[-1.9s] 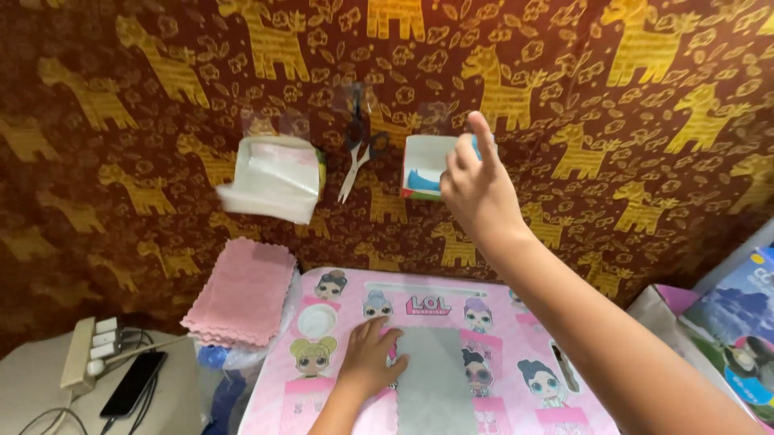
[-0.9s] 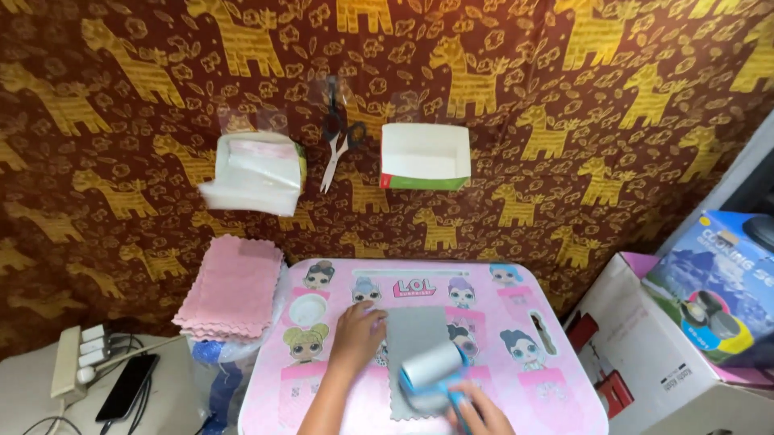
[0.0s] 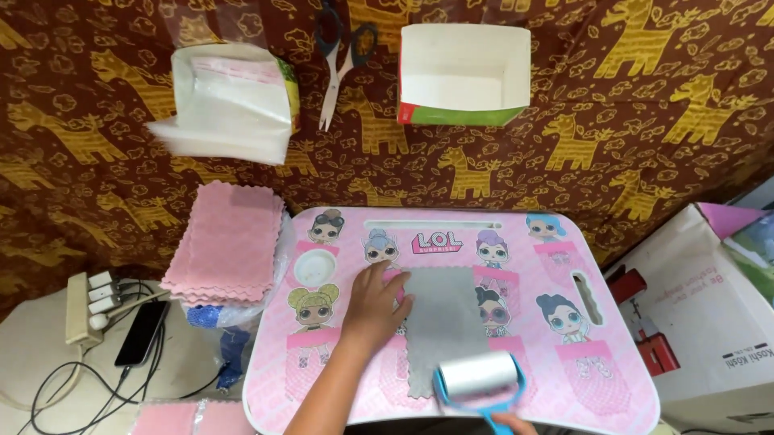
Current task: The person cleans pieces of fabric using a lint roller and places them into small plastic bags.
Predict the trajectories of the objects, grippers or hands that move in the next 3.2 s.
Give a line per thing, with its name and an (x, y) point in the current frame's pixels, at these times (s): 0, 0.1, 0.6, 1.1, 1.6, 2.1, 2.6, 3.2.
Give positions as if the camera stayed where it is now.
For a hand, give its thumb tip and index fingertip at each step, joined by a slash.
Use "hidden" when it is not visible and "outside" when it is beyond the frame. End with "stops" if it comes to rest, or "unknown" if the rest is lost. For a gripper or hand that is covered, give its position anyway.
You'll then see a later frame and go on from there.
blue lint roller: (480, 389) (466, 339) (468, 331) (454, 341) (428, 301) (465, 367) (425, 294) (453, 344)
left hand: (409, 298)/(406, 276) (408, 297)/(405, 275) (404, 294)/(401, 275) (401, 286)/(396, 270) (385, 282)/(393, 264) (402, 293)/(401, 280) (378, 281)/(385, 261) (398, 288)/(401, 274)
right hand: (486, 429)/(489, 404) (480, 386)/(474, 359) (485, 376)/(477, 349) (484, 380)/(470, 356) (451, 332)/(436, 314) (491, 409)/(479, 388) (443, 324)/(433, 304) (476, 386)/(466, 363)

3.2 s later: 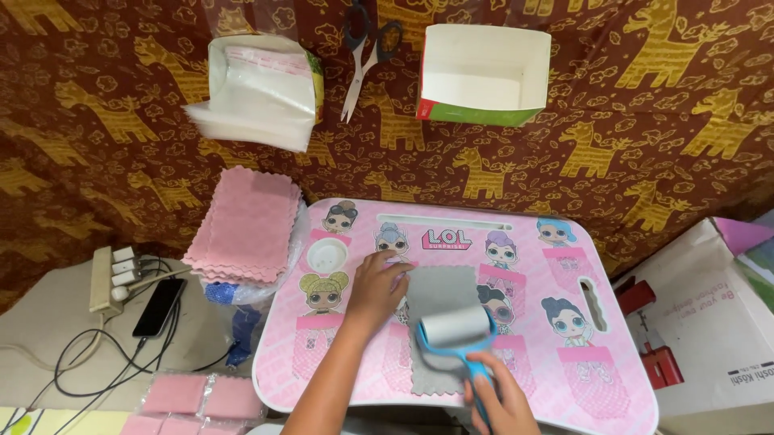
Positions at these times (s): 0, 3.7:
blue lint roller: (458, 338) (473, 377)
right hand: (479, 381)/(470, 359) (495, 413)/(483, 390)

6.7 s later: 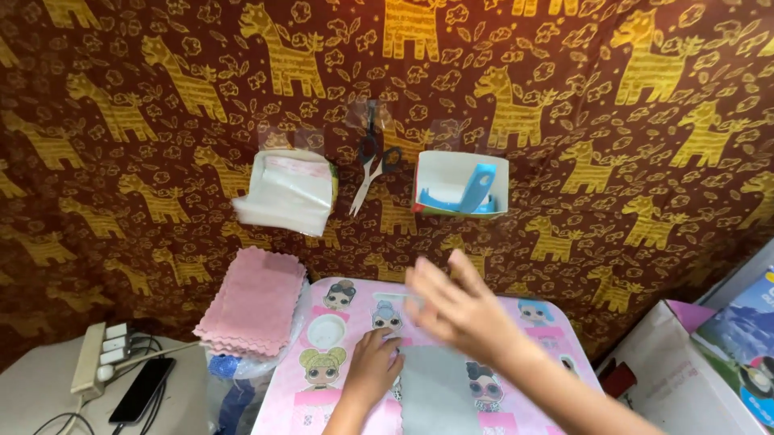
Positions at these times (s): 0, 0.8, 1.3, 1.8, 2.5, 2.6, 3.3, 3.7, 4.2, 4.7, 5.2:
blue lint roller: (468, 201) (468, 201) (468, 201) (468, 201) (468, 201) (468, 201) (468, 201) (468, 201) (468, 201) (468, 201) (442, 196)
grey and pink scalloped cloth: (437, 394) (441, 414) (439, 396) (445, 412) (443, 427) (443, 428) (442, 428) (442, 422) (433, 397) stops
left hand: (401, 358)/(401, 342) (404, 361)/(402, 357) (400, 345)/(404, 342) (406, 414)/(402, 410) outside outside outside outside (390, 393)/(403, 371) (408, 409)/(405, 363) (408, 403)/(403, 354)
right hand: (437, 298)/(410, 292) (462, 361)/(456, 352) (467, 346)/(461, 343) (489, 431)/(483, 419) outside outside outside outside outside (441, 371)/(424, 339) (484, 206)/(459, 188)

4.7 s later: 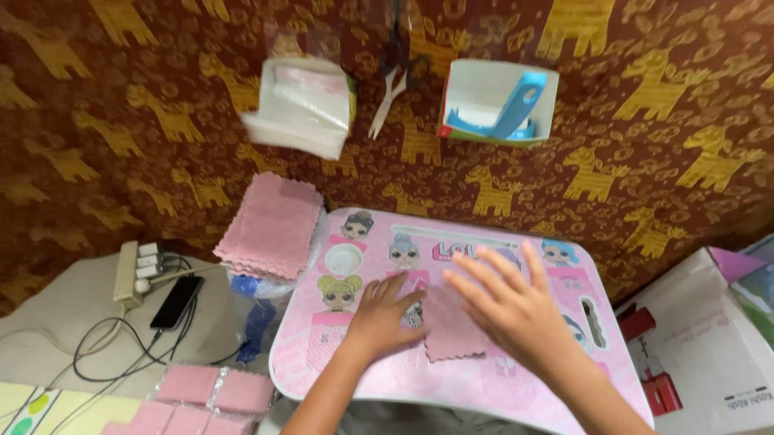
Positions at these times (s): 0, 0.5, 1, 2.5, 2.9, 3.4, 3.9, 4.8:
blue lint roller: (499, 126) (478, 115) (551, 208) (488, 375) (467, 298) (484, 350) (461, 325) (482, 350)
left hand: (425, 334)/(424, 292) (425, 328)/(422, 283) (422, 329)/(421, 290) (423, 329)/(419, 295) (424, 328)/(419, 293) (410, 317)/(417, 292) (404, 313)/(419, 292) (399, 314)/(419, 295)
right hand: (463, 302)/(448, 270) (531, 125)/(504, 101) (597, 275)/(614, 248) (512, 428)/(513, 399) (483, 336)/(484, 310) (525, 387)/(513, 361) (501, 353)/(488, 329) (532, 377)/(513, 357)

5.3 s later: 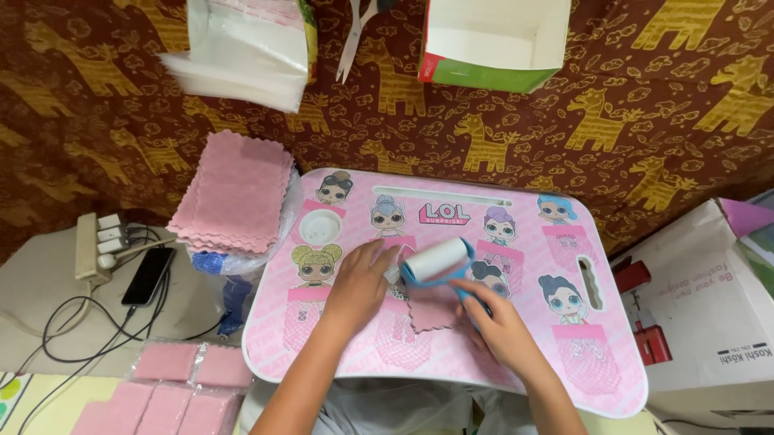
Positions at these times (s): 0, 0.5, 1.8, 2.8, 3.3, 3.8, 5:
blue lint roller: (440, 269) (471, 319) (441, 279) (452, 266) (477, 331) (429, 265) hidden
right hand: (467, 302)/(451, 285) (499, 369)/(484, 346) (471, 308)/(449, 292) (463, 305)/(454, 280) (510, 379)/(493, 356) (457, 297)/(439, 282) unknown

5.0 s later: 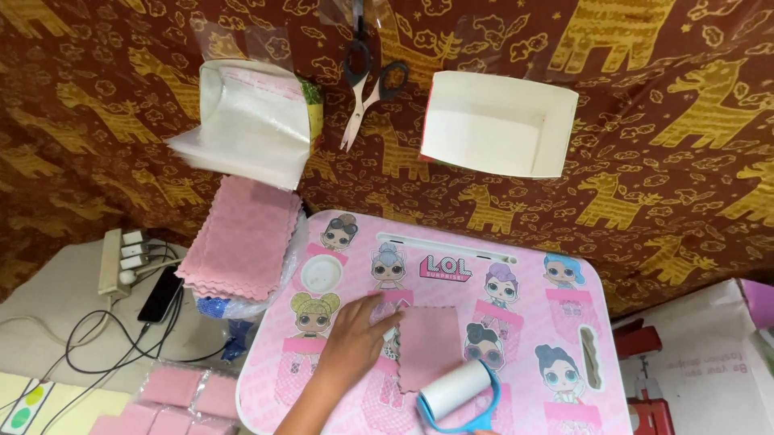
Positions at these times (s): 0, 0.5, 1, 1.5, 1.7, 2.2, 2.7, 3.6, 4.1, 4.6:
blue lint roller: hidden (417, 313) (458, 399) (449, 325) (462, 384) (422, 325) (462, 401) (466, 393) (437, 369) (503, 396)
grey and pink scalloped cloth: (429, 346) (429, 346) (429, 346) (429, 346) (429, 346) (429, 346) (429, 346) (429, 346) (429, 346) (442, 357)
left hand: (378, 337)/(400, 312) (371, 325)/(383, 293) (384, 341)/(402, 315) (383, 339)/(403, 315) (382, 338)/(403, 315) (375, 331)/(385, 295) (380, 335)/(400, 316) (378, 335)/(397, 316) (376, 335)/(398, 315) (437, 356)/(450, 341)

